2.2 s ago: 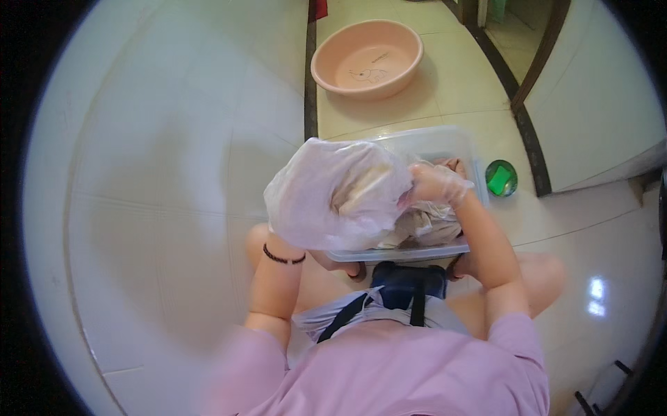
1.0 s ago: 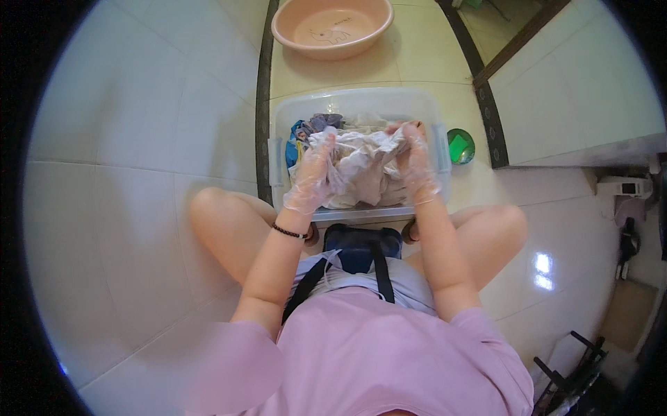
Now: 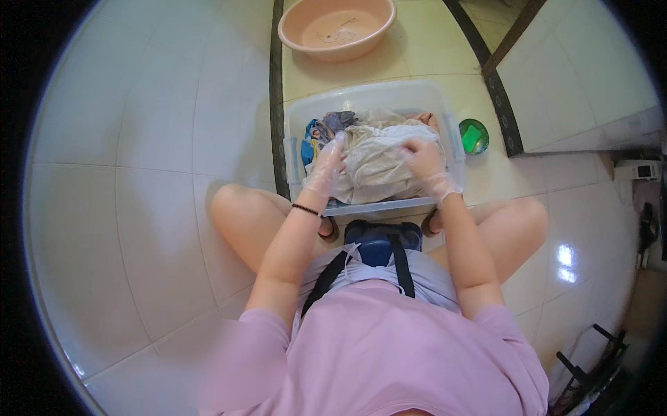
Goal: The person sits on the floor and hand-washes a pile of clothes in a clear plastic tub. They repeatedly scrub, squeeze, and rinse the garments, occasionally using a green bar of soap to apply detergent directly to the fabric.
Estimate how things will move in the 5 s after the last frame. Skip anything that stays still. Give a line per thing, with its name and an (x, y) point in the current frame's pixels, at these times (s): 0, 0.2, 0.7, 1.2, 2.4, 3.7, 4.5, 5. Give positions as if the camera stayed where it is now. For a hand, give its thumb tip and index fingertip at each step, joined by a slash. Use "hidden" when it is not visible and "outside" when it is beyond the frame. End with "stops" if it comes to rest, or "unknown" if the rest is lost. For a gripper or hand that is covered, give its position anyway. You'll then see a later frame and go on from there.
white garment: (380, 161) (397, 155) (397, 155) (393, 163) (382, 155) (393, 155) (392, 155) (373, 154)
left hand: (344, 137)/(341, 141) (344, 124)/(344, 127) (311, 89)/(328, 81) (376, 153)/(372, 143) (363, 139)/(371, 131) (361, 146)/(371, 143) (376, 172)/(368, 163) (297, 117)/(310, 116)
right hand: (398, 154)/(402, 151) (348, 185)/(351, 171) (341, 176)/(340, 174) (420, 157)/(424, 141) (395, 130)/(397, 117) (383, 136)/(376, 141) (401, 118)/(388, 132) (366, 182)/(367, 165)

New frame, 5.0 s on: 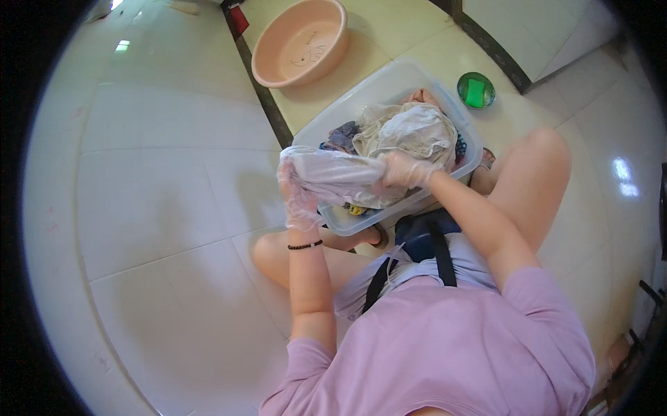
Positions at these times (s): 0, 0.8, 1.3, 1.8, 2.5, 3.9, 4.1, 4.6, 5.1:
white garment: (370, 161) (396, 147) (375, 166) (405, 142) (401, 146) (378, 166) (351, 166) (399, 143) (369, 166)
left hand: (289, 159)/(300, 152) (359, 158)/(374, 146) (317, 148)/(330, 143) (349, 154)/(357, 146) (349, 154)/(358, 148) (333, 168)/(337, 152) (258, 173)/(277, 154) (353, 151)/(361, 140) (317, 145)/(330, 136)
right hand: (381, 187)/(377, 169) (353, 173)/(359, 160) (384, 163)/(381, 151) (366, 140)/(366, 131) (350, 171)/(356, 172) (378, 156)/(374, 159) (379, 165)/(371, 150) (354, 154)/(364, 148) (376, 121)/(383, 120)

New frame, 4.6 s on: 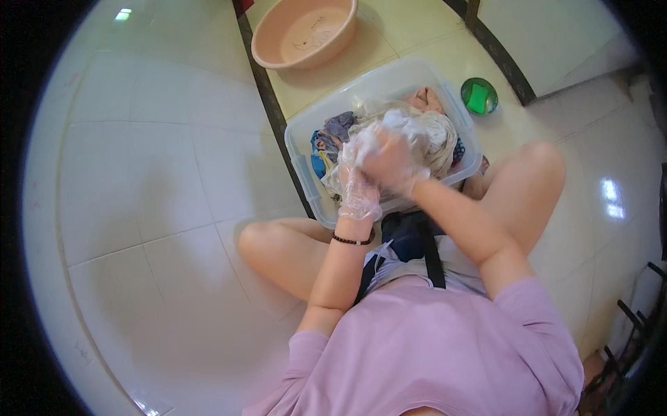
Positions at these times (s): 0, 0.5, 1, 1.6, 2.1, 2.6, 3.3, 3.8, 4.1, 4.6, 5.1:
white garment: (401, 140) (367, 159) (364, 154) (360, 140) (359, 167) (331, 179) (340, 130) (322, 165) (319, 167) (341, 155) (386, 160)
left hand: (353, 143)/(362, 133) (315, 133)/(330, 125) (280, 153)/(297, 140) (256, 144)/(271, 136) (279, 179)/(290, 166) (228, 184)/(238, 168) (282, 136)/(279, 134) (266, 127)/(279, 116) (236, 134)/(263, 124) (256, 137)/(286, 133) (355, 154)/(351, 149)
right hand: (354, 147)/(365, 142) (379, 115)/(385, 114) (374, 155)/(379, 156) (416, 103)/(422, 100) (378, 141)/(382, 134) (341, 141)/(333, 131) (359, 13)/(363, 21) (351, 162)/(358, 133) (359, 160)/(357, 138) (402, 80)/(399, 86) (431, 146)/(430, 134)

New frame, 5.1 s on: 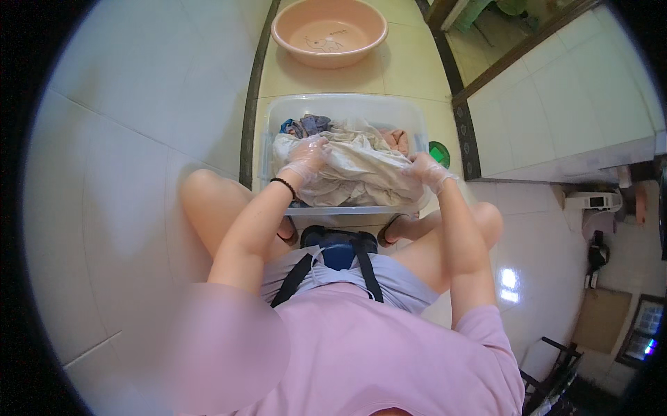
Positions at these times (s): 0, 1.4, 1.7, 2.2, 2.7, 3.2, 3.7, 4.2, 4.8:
white garment: (354, 168) (362, 165) (350, 153) (350, 180) (355, 171) (365, 148) (345, 162) (350, 164) (368, 162)
left hand: (330, 150)/(325, 144) (327, 144)/(317, 140) (323, 114)/(317, 117) (355, 137)/(349, 136) (337, 133)/(336, 134) (325, 109)/(343, 111) (348, 159)/(355, 165) (318, 148)/(325, 155) (326, 144)/(333, 145)
right hand: (401, 174)/(401, 165) (415, 136)/(414, 142) (407, 118)/(414, 126) (373, 143)/(376, 147) (380, 135)/(380, 139) (393, 127)/(395, 117) (358, 154)/(357, 162) (390, 132)/(381, 136) (401, 122)/(398, 127)

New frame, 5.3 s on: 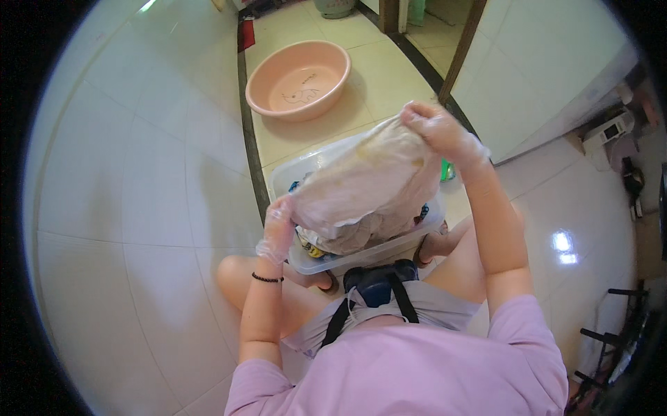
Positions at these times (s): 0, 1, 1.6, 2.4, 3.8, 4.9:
white garment: (367, 182) (360, 209) (368, 211) (352, 212) (370, 196) (371, 205)
green soap bar: (445, 170) (439, 163) (456, 135) (360, 189) (301, 197) (441, 163)
left hand: (298, 200)/(307, 200) (311, 221)/(316, 228) (322, 234)/(325, 241) (322, 225)/(325, 229) (295, 194)/(315, 192) (306, 208)/(308, 209)
right hand: (404, 120)/(401, 122) (434, 166)/(450, 165) (445, 135)/(458, 134) (360, 199)/(358, 189) (301, 193)/(305, 182) (448, 156)/(452, 160)

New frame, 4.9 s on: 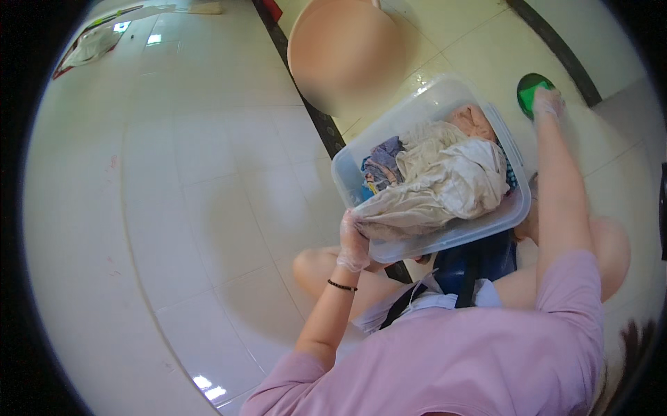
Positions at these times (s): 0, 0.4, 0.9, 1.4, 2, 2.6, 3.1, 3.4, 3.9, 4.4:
white garment: (438, 187) (412, 208) (399, 202) (404, 202) (394, 214) (400, 217) (397, 213) (400, 217) (402, 210) (408, 209)
left hand: (360, 210)/(365, 207) (350, 221)/(348, 218) (363, 205)/(373, 187) (377, 186)/(394, 179) (395, 192)/(406, 191) (379, 190)/(388, 198) (366, 198)/(375, 194) (373, 202)/(384, 189) (385, 200)/(396, 201) (387, 196)/(404, 188)
right hand: (539, 87)/(547, 90) (416, 183)/(397, 156) (364, 228)/(361, 202) (385, 191)/(395, 180) (386, 211)/(397, 214) (396, 192)/(412, 191) (403, 168)/(405, 169) (388, 189)/(389, 176) (386, 229)/(394, 229) (398, 172)/(408, 176)

